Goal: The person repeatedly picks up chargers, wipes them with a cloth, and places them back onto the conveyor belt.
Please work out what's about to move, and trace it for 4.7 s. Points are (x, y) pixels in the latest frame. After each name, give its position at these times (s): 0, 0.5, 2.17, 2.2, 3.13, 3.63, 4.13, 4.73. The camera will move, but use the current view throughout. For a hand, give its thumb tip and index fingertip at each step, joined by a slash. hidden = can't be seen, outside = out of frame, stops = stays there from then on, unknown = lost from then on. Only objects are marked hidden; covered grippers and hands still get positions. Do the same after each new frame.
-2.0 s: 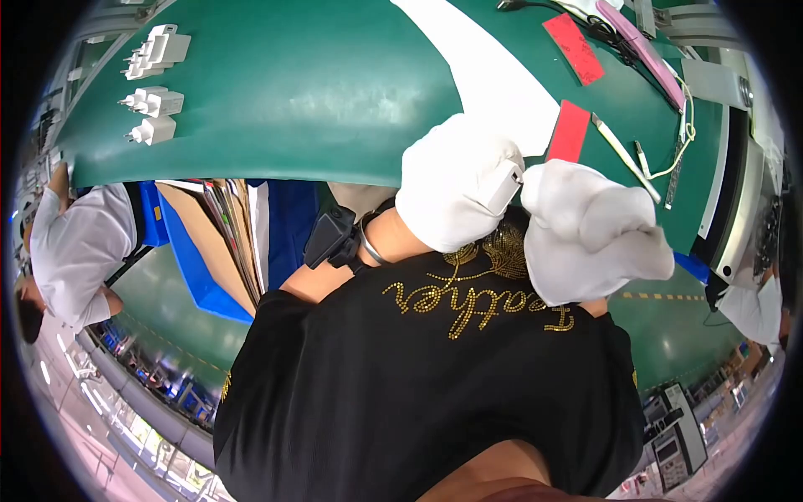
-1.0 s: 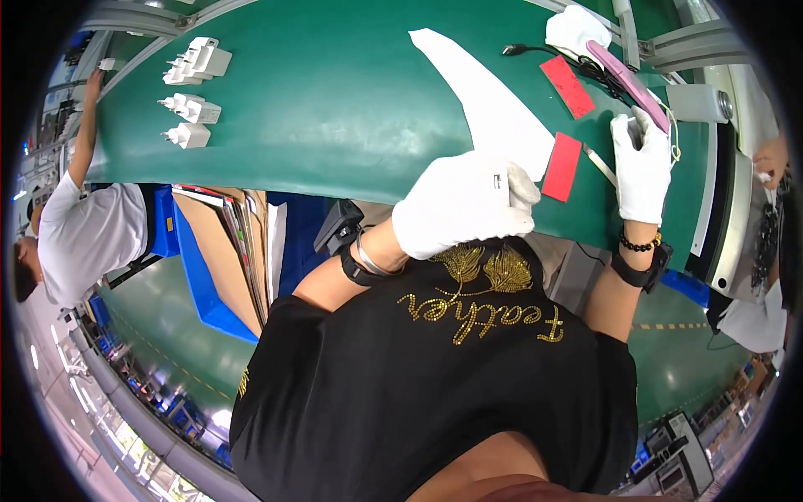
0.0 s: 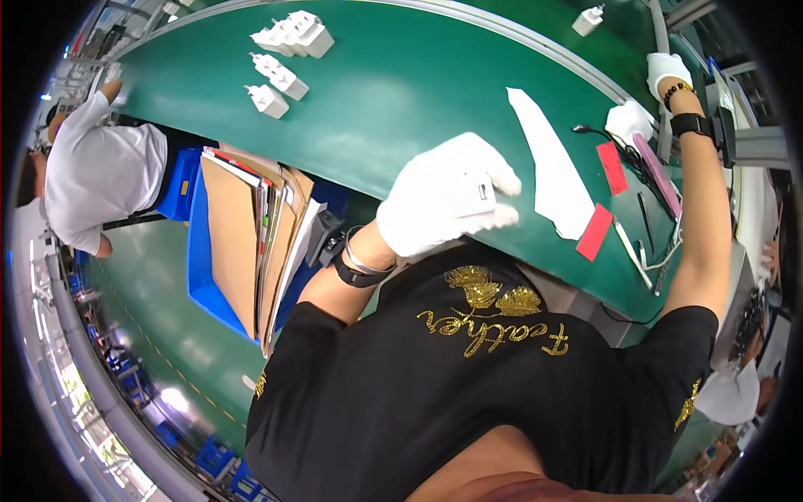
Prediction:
white USB charger: (474, 195) hidden (450, 182) (459, 185) (511, 209) (538, 220) (546, 234) (536, 249)
short white USB cable: (665, 255) (665, 255) (665, 255) (665, 255) (665, 255) (688, 240) (649, 266) (575, 305)
white USB charger: (651, 76) (646, 70) (587, 156) stops
left hand: (508, 224)/(505, 188) (490, 179)/(484, 169) (475, 184)/(474, 171) (483, 188)/(483, 176) (530, 218)/(531, 205) (558, 232)/(560, 220) (565, 245)/(568, 227) (538, 258)/(557, 241)
right hand: (661, 74)/(656, 65) (646, 65)/(658, 67) (687, 171)/(685, 159) (681, 182)/(682, 171) (637, 245)/(643, 238) (699, 244)/(699, 230) unknown

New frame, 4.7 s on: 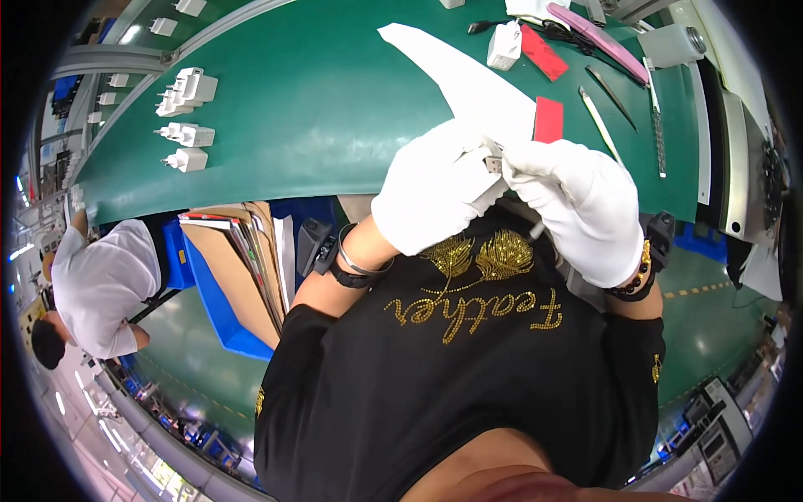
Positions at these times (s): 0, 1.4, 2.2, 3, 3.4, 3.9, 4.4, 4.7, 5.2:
white USB charger: (481, 177) (498, 219) (482, 220) (499, 221) (500, 242) (482, 234) (482, 191) (485, 189) (483, 170)
short white USB cable: (537, 228) hidden hidden hidden hidden (532, 207) (575, 159) (595, 136) (620, 105)
left hand: (491, 186)/(498, 159) (520, 238)/(528, 217) (508, 243)/(513, 211) (515, 212)/(514, 225) (516, 219)/(502, 239) (496, 239)/(492, 224) (497, 193)/(498, 173) (506, 199)/(506, 176) (517, 217)/(521, 172)
right hand: (518, 184)/(514, 161) (517, 192)/(505, 158) (496, 188)/(486, 191) (499, 186)/(499, 198) (521, 207)/(511, 221) (594, 208)/(576, 169) (769, 166)/(766, 131) (624, 70)/(629, 62) (601, 106)/(601, 68)

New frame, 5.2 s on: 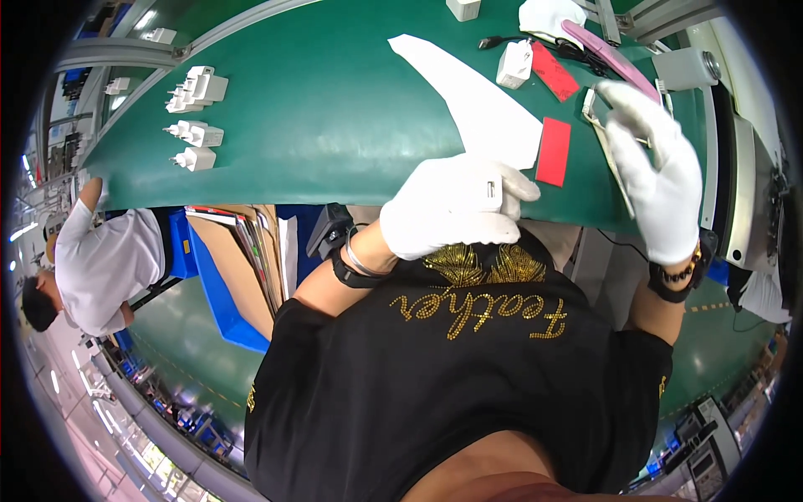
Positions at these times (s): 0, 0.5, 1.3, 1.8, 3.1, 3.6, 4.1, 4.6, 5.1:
white USB charger: (484, 192) (489, 188) (454, 158) (439, 146) (440, 144) (449, 154) (427, 146) (396, 130) (394, 126)
short white USB cable: (627, 131) (650, 141) stops
left hand: (514, 241)/(522, 195) (510, 230)/(529, 195) (488, 167)/(484, 133) (469, 127)/(436, 95) (458, 112)/(431, 101) (458, 127)/(452, 128) (438, 121)/(435, 113) (434, 119)/(394, 82) (442, 113)/(405, 79)
right hand: (607, 133)/(611, 94) (541, 178)/(525, 157) (549, 182)/(529, 168) (534, 177)/(521, 160) (513, 151)/(508, 134) (577, 87)/(570, 69) outside outside outside

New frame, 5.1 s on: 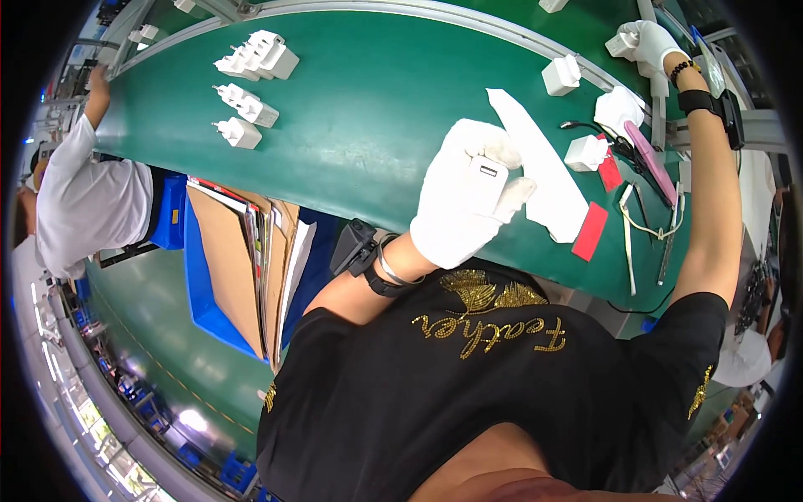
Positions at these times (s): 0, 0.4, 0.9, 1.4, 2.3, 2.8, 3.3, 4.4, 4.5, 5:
white USB charger: (484, 183) (464, 202) (466, 177) (465, 170) (528, 213) (511, 217) (534, 220) (561, 253) (567, 253) (646, 242)
white USB charger: (621, 44) (612, 45) (583, 102) (559, 127) stops
white USB charger: hidden hidden hidden (626, 62) (606, 214) (608, 235) (562, 235) (589, 211) (597, 212) (660, 205)
left hand: (525, 184)/(515, 149) (501, 202)/(501, 186) (517, 190)/(502, 169) (499, 187)/(487, 144) (525, 175)/(561, 177) (515, 183)/(522, 161) (539, 174)/(562, 181) (573, 193)/(584, 212) (574, 203)/(585, 223) (589, 22)/outside
right hand: (635, 53)/(621, 31) (625, 44)/(610, 32) (603, 101)/(597, 86) (632, 67)/(628, 62) (600, 220)/(609, 188) (595, 237)/(616, 209) (552, 239)/(568, 207) (584, 229)/(595, 181) (594, 235)/(594, 189) (676, 201)/(668, 197)

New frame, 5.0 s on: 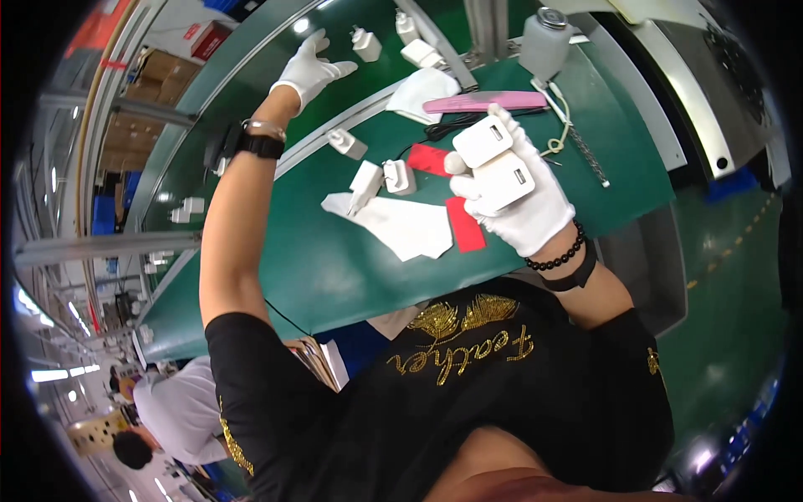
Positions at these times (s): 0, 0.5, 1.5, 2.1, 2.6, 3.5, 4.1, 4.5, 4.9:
white USB charger: (504, 183) (486, 187) hidden hidden hidden hidden hidden hidden hidden
white USB charger: (482, 142) (466, 151) hidden hidden hidden hidden hidden hidden hidden
white USB charger: (365, 45) (384, 43) (297, 217) (378, 165) (434, 185) (446, 234) (504, 179) (505, 176) (551, 134)
white USB charger: (405, 26) (405, 26) (405, 26) (439, 22) (433, 70) (453, 226) (456, 158) (468, 142) (523, 91)
white USB charger: (256, 127) (256, 127) (256, 127) (256, 127) (256, 127) (256, 127) (256, 127) (334, 65) (300, 122)
left hand: (351, 65)/(323, 32) (394, 56)/(384, 22) (299, 210)/(282, 179) (351, 199)/(319, 160) (356, 219)/(326, 189) (419, 260)/(395, 217) (326, 136)/(303, 106) (339, 76)/(349, 67) (299, 121)/(300, 106)
right hand: (509, 112)/(468, 133) (509, 106)/(478, 119) outside (417, 24)/(407, 11) (400, 89)/(360, 74) (425, 263)/(377, 211) (443, 131)/(424, 135) (467, 99)/(472, 123) (552, 37)/(530, 43)

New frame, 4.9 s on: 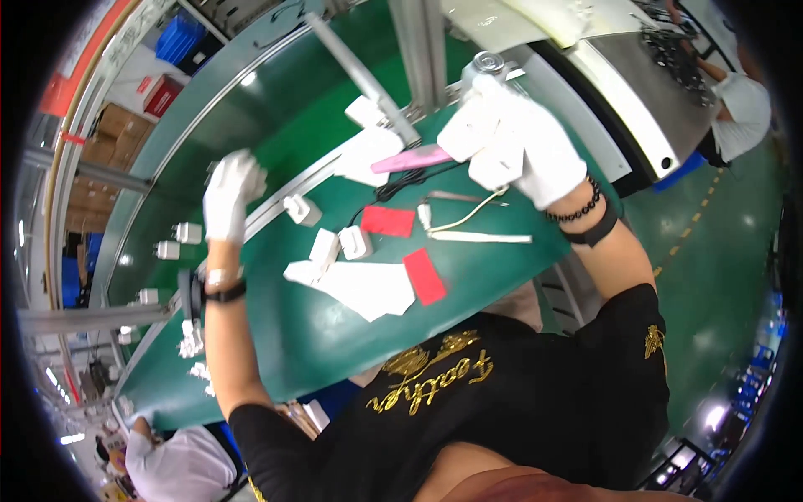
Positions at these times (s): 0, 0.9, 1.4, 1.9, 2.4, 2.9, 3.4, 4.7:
white USB charger: (497, 163) (530, 245) (498, 216) (453, 272) (447, 284) (449, 287) (447, 284) (469, 285)
white USB charger: (467, 131) (478, 200) (465, 183) (419, 248) (415, 258) (414, 260) (408, 260) (425, 263)
white USB charger: (251, 183) (281, 315) (279, 321) stops
left hand: (250, 185)/(250, 169) (292, 304)/(280, 295) (282, 318)/(241, 313) (425, 300)/(412, 276) (417, 303)/(412, 289) (410, 300)/(405, 293) (406, 295)/(393, 278) (413, 294)/(376, 273)
right hand: (494, 84)/(473, 92) (511, 139)/(463, 162) (497, 134)/(453, 136) (425, 205)/(401, 215) (420, 222)/(398, 232) (424, 232)/(399, 230) (423, 231)/(402, 233) (432, 226)/(413, 234)

